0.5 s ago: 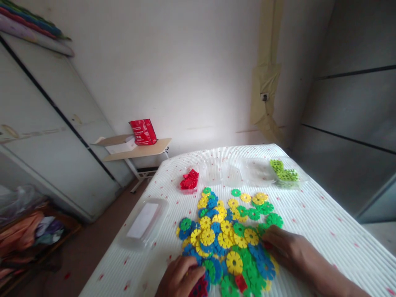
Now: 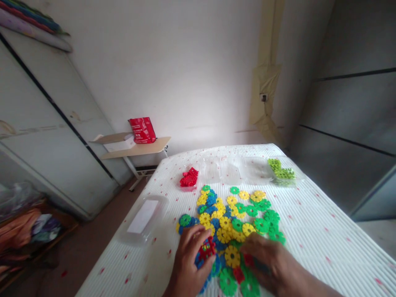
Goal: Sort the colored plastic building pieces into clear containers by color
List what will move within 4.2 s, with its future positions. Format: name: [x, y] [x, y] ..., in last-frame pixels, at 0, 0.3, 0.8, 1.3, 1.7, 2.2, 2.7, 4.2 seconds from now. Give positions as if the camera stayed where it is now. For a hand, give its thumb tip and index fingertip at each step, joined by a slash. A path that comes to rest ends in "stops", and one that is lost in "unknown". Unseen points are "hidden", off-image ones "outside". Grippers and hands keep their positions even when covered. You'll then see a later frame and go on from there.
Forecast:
red window-shaped piece: [207, 248] [194, 222] [176, 204] [174, 205] [175, 197] hidden hidden hidden
small red piece: [249, 260] [230, 230] [210, 198] hidden hidden hidden hidden hidden
pile of mixed-color discs: [229, 233] [229, 233] [229, 233] [229, 233] [229, 233] [229, 233] [224, 232] [237, 233]
left hand: [207, 254]/[211, 233] [198, 225]/[197, 209] [183, 202]/[177, 196] [182, 205]/[176, 197] [182, 196]/[175, 186] [188, 172]/[186, 170] [195, 255]/[197, 234] [210, 202]/[209, 191]
right hand: [252, 260]/[242, 257] [233, 279]/[235, 290] [212, 200]/[207, 202] [190, 167]/[190, 161] [247, 208]/[240, 205] [285, 228]/[275, 220] [246, 274]/[230, 253] [256, 208]/[255, 193]

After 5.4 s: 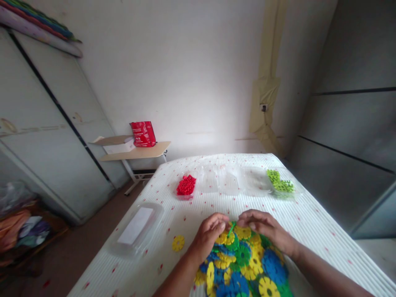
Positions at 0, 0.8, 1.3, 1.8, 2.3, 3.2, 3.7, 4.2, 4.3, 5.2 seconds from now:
pile of mixed-color discs: [240, 262] [237, 257] [240, 251] [241, 244] [240, 252] stops
left hand: [226, 224]/[229, 222] [209, 281]/[219, 256] [248, 284]/[236, 242] [229, 249]/[228, 227] [203, 234]/[207, 230] stops
right hand: [250, 226]/[240, 221] outside/[257, 251] [264, 261]/[248, 233] [257, 231]/[251, 224] [260, 221]/[258, 221] [278, 228]/[276, 229] [275, 250]/[270, 239] [275, 249]/[267, 234] unknown

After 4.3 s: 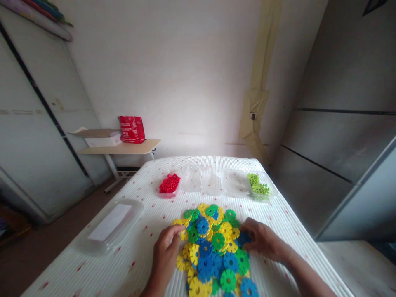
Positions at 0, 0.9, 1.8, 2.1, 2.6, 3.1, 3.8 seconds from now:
blue snowflake disc: [245, 238] [245, 238] [245, 238] [247, 236] [244, 186] [238, 190] [238, 190]
left hand: [180, 231]/[183, 229] [181, 231]/[184, 229] [180, 231]/[183, 229] [180, 231]/[183, 229] [180, 231]/[183, 229] [178, 230]/[182, 227] [187, 225]/[183, 216]

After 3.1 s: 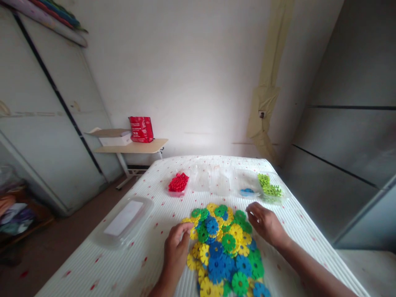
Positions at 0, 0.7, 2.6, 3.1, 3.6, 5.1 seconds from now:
pair of yellow snowflake discs: [190, 221] [193, 221] [194, 187] [203, 184] stops
left hand: [188, 228]/[192, 226] [197, 223]/[193, 214] [190, 186]/[191, 190] [198, 184]/[202, 179] [185, 224]/[190, 223] [185, 224]/[190, 223]
right hand: [251, 211]/[247, 216] [249, 217]/[248, 220] [250, 217]/[248, 221] [251, 216]/[247, 219] [243, 216]/[234, 214] [248, 222]/[250, 218]

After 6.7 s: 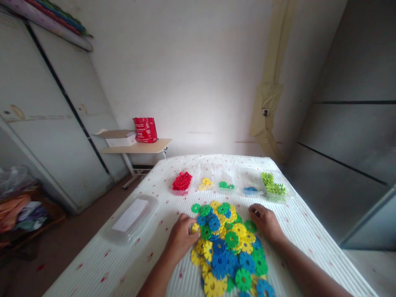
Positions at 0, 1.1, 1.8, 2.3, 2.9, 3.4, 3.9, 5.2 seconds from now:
bunch of yellow snowflake discs: [196, 229] [206, 249] [199, 236] [192, 253] [195, 254] [195, 252] [194, 218] [205, 182]
left hand: [195, 234]/[198, 226] [204, 260]/[210, 246] [198, 233]/[195, 233] [190, 257]/[196, 244] [191, 262]/[205, 234] [192, 260]/[193, 248] [194, 219]/[190, 219] [194, 212]/[197, 211]
right hand: [252, 213]/[249, 214] [252, 214]/[249, 215] [252, 214]/[249, 214] [252, 214]/[249, 215] [252, 214]/[248, 215] [251, 214]/[248, 215] [251, 214]/[248, 215] [240, 207]/[238, 210]

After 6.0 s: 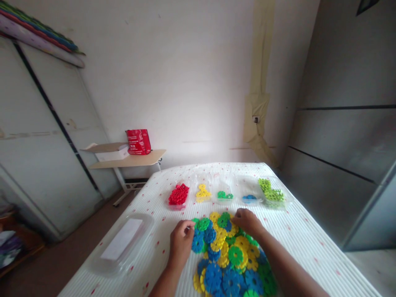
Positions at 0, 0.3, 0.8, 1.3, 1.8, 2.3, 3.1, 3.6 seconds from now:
yellow snowflake disc: [234, 219] [233, 217] [226, 206] [203, 196] [203, 196] [203, 196] [203, 196] hidden
green snowflake disc: [196, 222] [196, 222] [196, 222] [196, 222] [204, 224] [200, 225] [196, 221] [224, 191]
left hand: [191, 227]/[195, 226] [191, 227]/[195, 226] [191, 227]/[195, 226] [191, 228]/[195, 225] [202, 232]/[205, 219] [197, 228]/[201, 221] [198, 218]/[196, 222] [217, 187]/[214, 183]
right hand: [235, 219]/[235, 222] [236, 218]/[237, 220] [229, 206]/[229, 205] [212, 189]/[212, 186] [251, 217]/[247, 218] stops

